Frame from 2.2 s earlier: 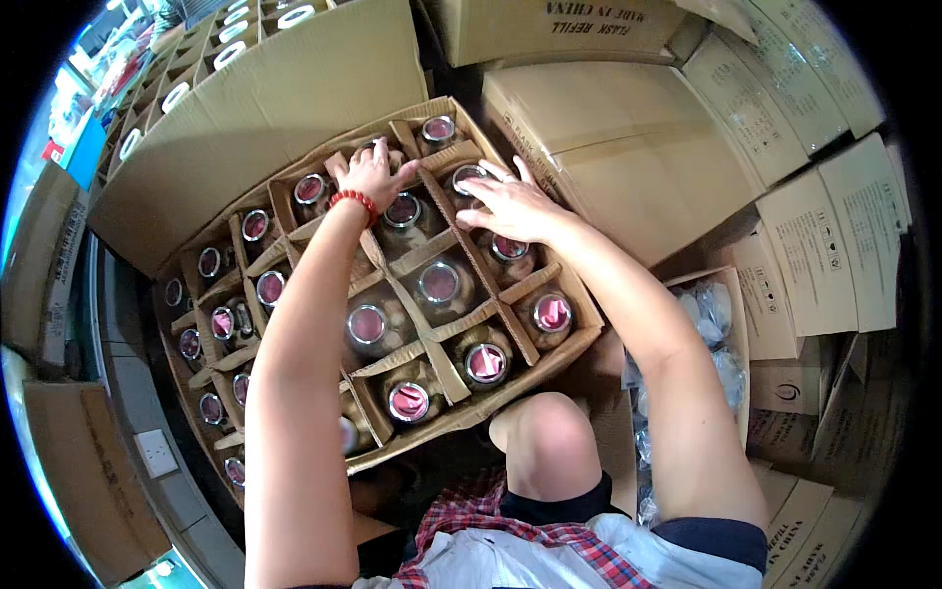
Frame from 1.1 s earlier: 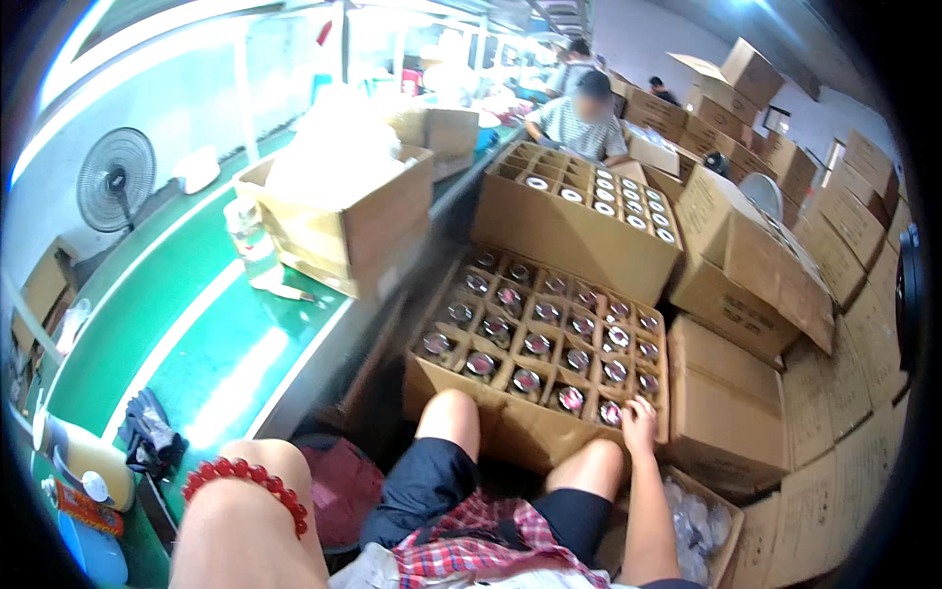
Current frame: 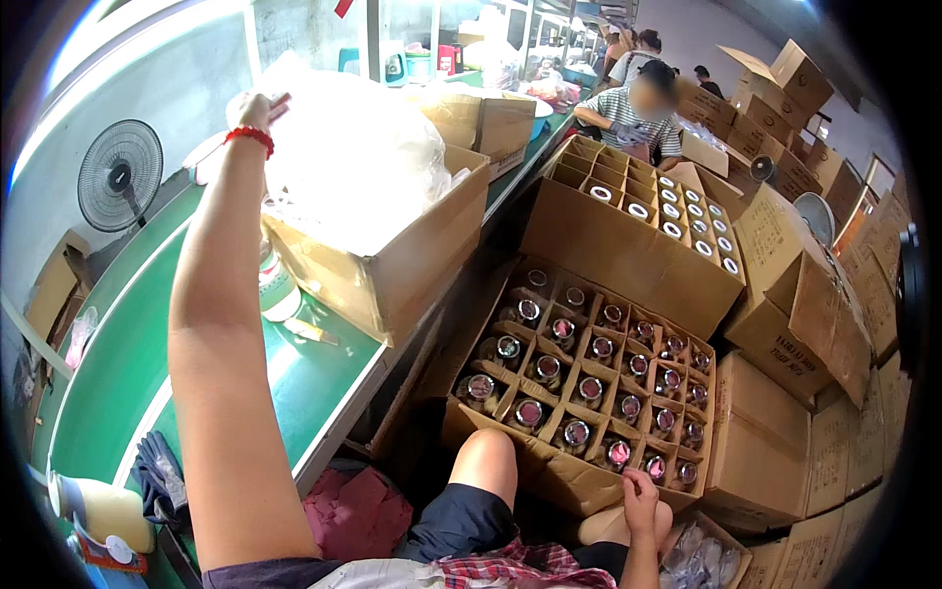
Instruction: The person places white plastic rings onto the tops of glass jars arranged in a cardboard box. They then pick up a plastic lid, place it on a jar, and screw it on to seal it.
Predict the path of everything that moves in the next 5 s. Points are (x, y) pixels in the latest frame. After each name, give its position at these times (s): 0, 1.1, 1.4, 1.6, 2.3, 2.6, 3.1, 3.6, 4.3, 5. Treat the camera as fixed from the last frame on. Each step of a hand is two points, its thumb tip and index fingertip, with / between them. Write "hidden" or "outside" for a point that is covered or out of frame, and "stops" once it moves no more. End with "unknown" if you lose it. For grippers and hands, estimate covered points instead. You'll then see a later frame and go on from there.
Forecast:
clear plastic bag: (353, 147) (280, 162) (271, 161) stops
bunch of white plastic rings: hidden hidden hidden hidden (423, 181) (411, 159) (395, 142) (353, 124) (359, 160) (301, 112)
red plastic strip: hidden hidden hidden hidden hidden hidden (417, 169) (366, 131) (499, 222) hidden
left hand: (260, 104)/(260, 101) (338, 151)/(344, 134) (396, 214)/(452, 160) (412, 218)/(435, 183) (415, 192)/(413, 176) (388, 122)/(407, 125) (393, 106)/(398, 102) (355, 111)/(361, 105) (362, 146)/(373, 137) (308, 102)/(311, 99)
right hand: (625, 479)/(624, 474) (616, 489)/(615, 484) (609, 492)/(609, 487) (607, 499)/(606, 494) (586, 497)/(587, 493) (584, 497)/(584, 493) (579, 500)/(578, 496) (576, 440)/(575, 427) (514, 233)/(498, 227) outside

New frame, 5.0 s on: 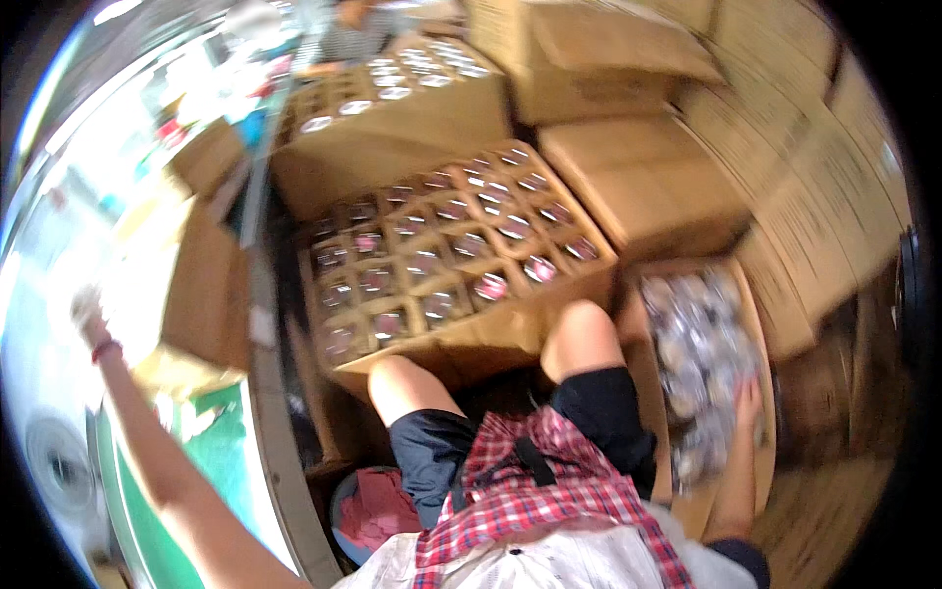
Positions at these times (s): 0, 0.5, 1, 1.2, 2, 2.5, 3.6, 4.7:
bunch of white plastic rings: (91, 287) (87, 307) (399, 266) (426, 269) (439, 258) (432, 253) (436, 252) (443, 251)
white plastic ring: hidden hidden (449, 269) (491, 274) (574, 261) (574, 259) (575, 260) (569, 253)
left hand: (89, 277)/(90, 273) (73, 292)/(76, 281) (373, 267)/(389, 245) (407, 267)/(422, 251) (418, 256)/(428, 246) (413, 251)/(425, 241) (417, 252)/(429, 242) (424, 255)/(435, 244)
right hand: (731, 382)/(728, 378) (712, 362)/(717, 345) (465, 269)/(451, 275) (505, 275)/(494, 278) (577, 272)/(577, 269) (579, 266)/(581, 267) (583, 252)/(578, 243) (491, 263)/(486, 250)

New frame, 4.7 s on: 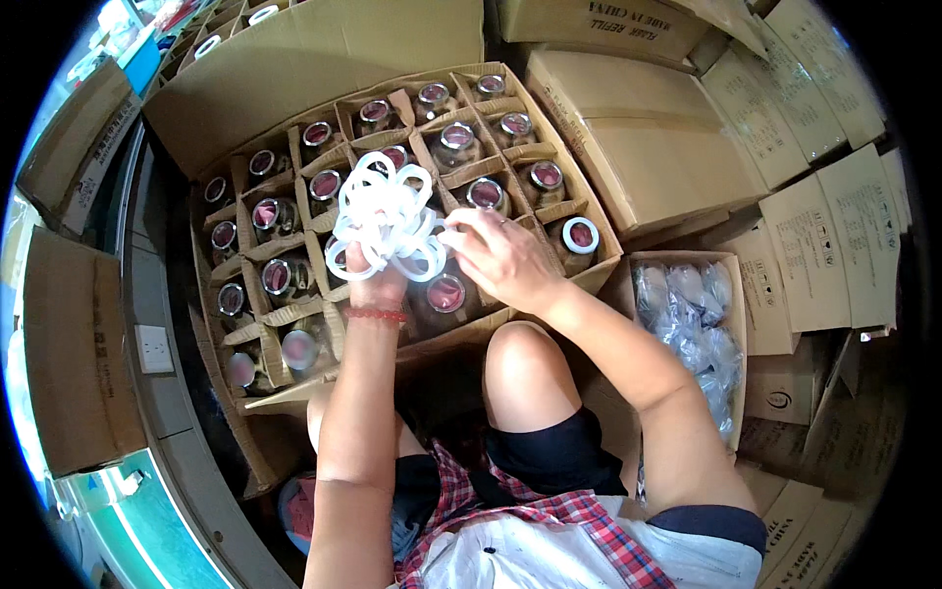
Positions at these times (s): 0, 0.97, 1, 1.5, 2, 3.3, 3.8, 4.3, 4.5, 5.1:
bunch of white plastic rings: (386, 218) (356, 209) (352, 209) (336, 208) (350, 208) (377, 195) (366, 189) (337, 191) stops
white plastic ring: (439, 236) (544, 173) stops
white plastic ring: hidden hidden hidden hidden hidden hidden (435, 141) (498, 88) stops
left hand: (354, 228)/(374, 203) (334, 211)/(347, 195) (331, 211)/(344, 194) (318, 203)/(329, 187) (324, 213)/(339, 193) (364, 190)/(373, 178) (349, 187)/(361, 173) (319, 192)/(334, 174) stops
right hand: (463, 250)/(457, 232) (563, 185)/(561, 180) (564, 187)/(561, 182) (484, 228)/(484, 211) (516, 128)/(518, 119) (469, 130)/(466, 128) (456, 122)/(448, 133) (513, 93)/(507, 86) (511, 98)/(501, 94) (507, 94)/(498, 85)

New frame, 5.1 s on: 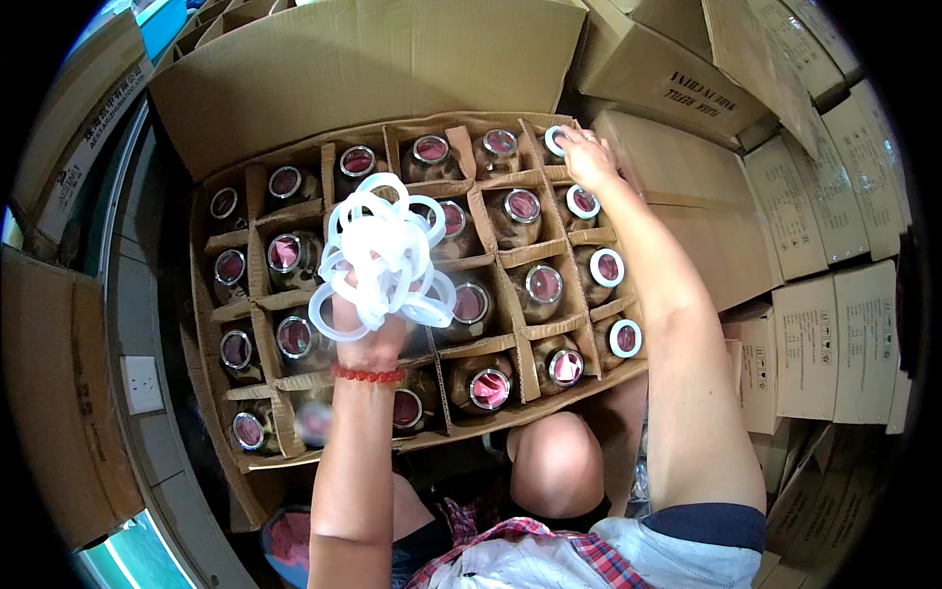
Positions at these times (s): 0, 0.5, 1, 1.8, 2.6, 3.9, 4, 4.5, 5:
bunch of white plastic rings: (383, 256) (376, 257) (380, 255) (379, 258) (378, 263) (334, 289) (332, 290) (340, 290) (350, 299)
left hand: (357, 257)/(374, 232) (353, 258)/(373, 234) (349, 259)/(371, 232) (356, 254)/(373, 229) (364, 247)/(383, 225) (325, 276)/(343, 255) (324, 276)/(341, 256) (335, 275)/(346, 253) (348, 286)/(351, 259)
right hand: (568, 152)/(558, 139) (560, 147)/(559, 131) (546, 142)/(538, 119) (516, 142)/(513, 136) (441, 190)/(422, 159) (460, 154)/(449, 146) (464, 157)/(450, 148) (379, 195)/(379, 195) (369, 147)/(378, 143)

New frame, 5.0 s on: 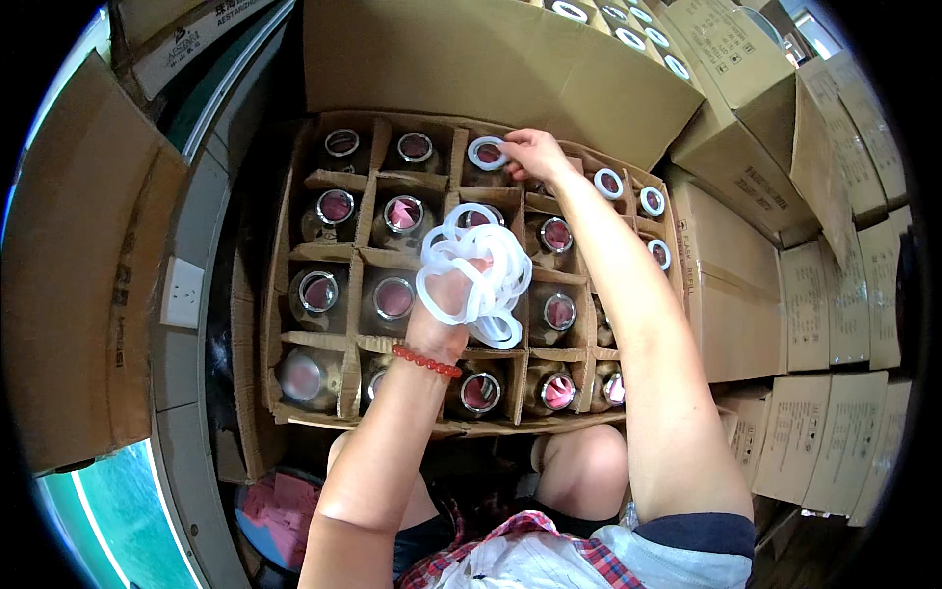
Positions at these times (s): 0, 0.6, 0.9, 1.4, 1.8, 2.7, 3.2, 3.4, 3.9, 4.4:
bunch of white plastic rings: (475, 275) (476, 276) (473, 277) (467, 275) (464, 276) (453, 283) stops
left hand: (484, 262)/(483, 239) (485, 262)/(489, 239) (483, 259)/(487, 239) (476, 259)/(482, 240) (478, 264)/(477, 238) (464, 269)/(455, 230) stops
right hand: (500, 144)/(504, 144) (500, 141)/(505, 136) (485, 151)/(491, 146) (513, 165)/(506, 152) (519, 173)/(501, 159) (432, 131)/(437, 126) (416, 147)/(427, 136) (410, 145)/(418, 131) (416, 147)/(410, 128) (416, 138)/(407, 123)

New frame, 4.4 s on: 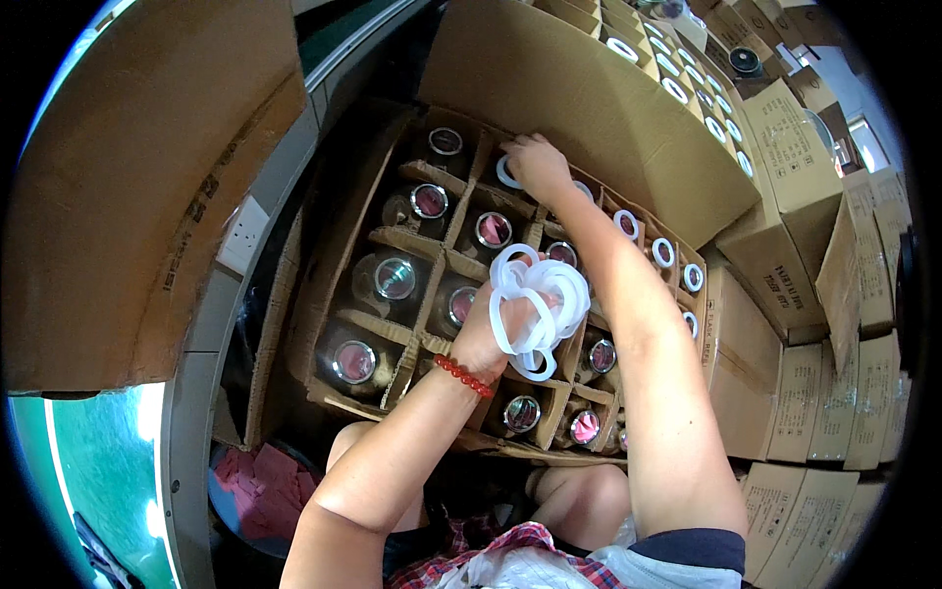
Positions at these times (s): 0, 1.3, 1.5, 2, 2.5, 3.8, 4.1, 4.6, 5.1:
bunch of white plastic rings: (537, 306) (522, 306) (494, 297) (495, 292) (490, 293) (512, 314) (575, 367) (595, 379) (596, 381)
white plastic ring: hidden (457, 149) (449, 137) (449, 141) (431, 137) stops
white plastic ring: hidden hidden hidden hidden hidden (443, 178) (522, 215) (560, 254) (559, 257)
left hand: (554, 298)/(545, 261) (532, 289)/(515, 249) (508, 276)/(495, 238) (505, 271)/(490, 235) (505, 270)/(490, 234) (531, 295)/(545, 266) (594, 351)/(605, 322) (614, 369)/(624, 345) (619, 369)/(625, 347)
right hand: (511, 160)/(505, 143) (466, 137)/(473, 132) (455, 129)/(465, 122) (460, 160)/(458, 149) (436, 158)/(423, 137) (461, 162)/(455, 160) (538, 202)/(529, 200) (573, 250)/(577, 242) (564, 279)/(558, 260)

